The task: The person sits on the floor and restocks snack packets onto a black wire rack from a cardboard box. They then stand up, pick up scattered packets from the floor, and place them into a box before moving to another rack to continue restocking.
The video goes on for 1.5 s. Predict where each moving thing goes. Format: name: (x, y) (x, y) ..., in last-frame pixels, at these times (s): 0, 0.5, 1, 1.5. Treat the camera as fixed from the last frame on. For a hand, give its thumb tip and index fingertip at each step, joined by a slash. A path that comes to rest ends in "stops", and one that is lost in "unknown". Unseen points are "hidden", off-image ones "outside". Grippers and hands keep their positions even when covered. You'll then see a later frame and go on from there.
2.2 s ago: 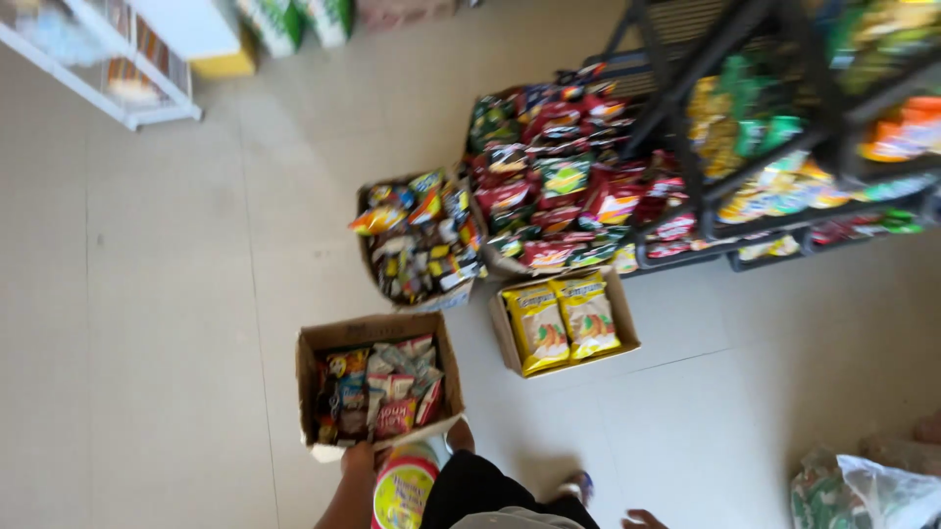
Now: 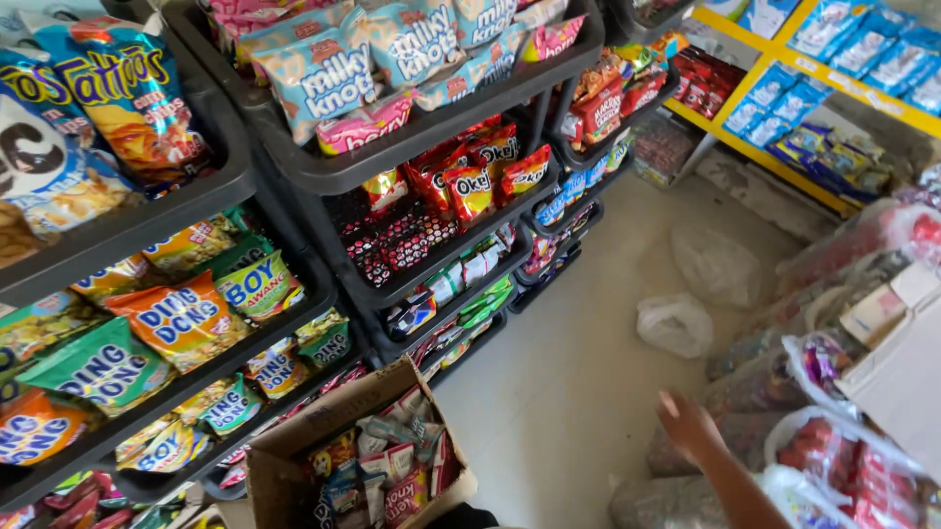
red Okej snack packet: (525, 172) (521, 170) (504, 165) (352, 173)
right hand: (655, 410)/(660, 397) (519, 182)/(513, 165) (491, 180)/(487, 172) (401, 180)/(391, 168)

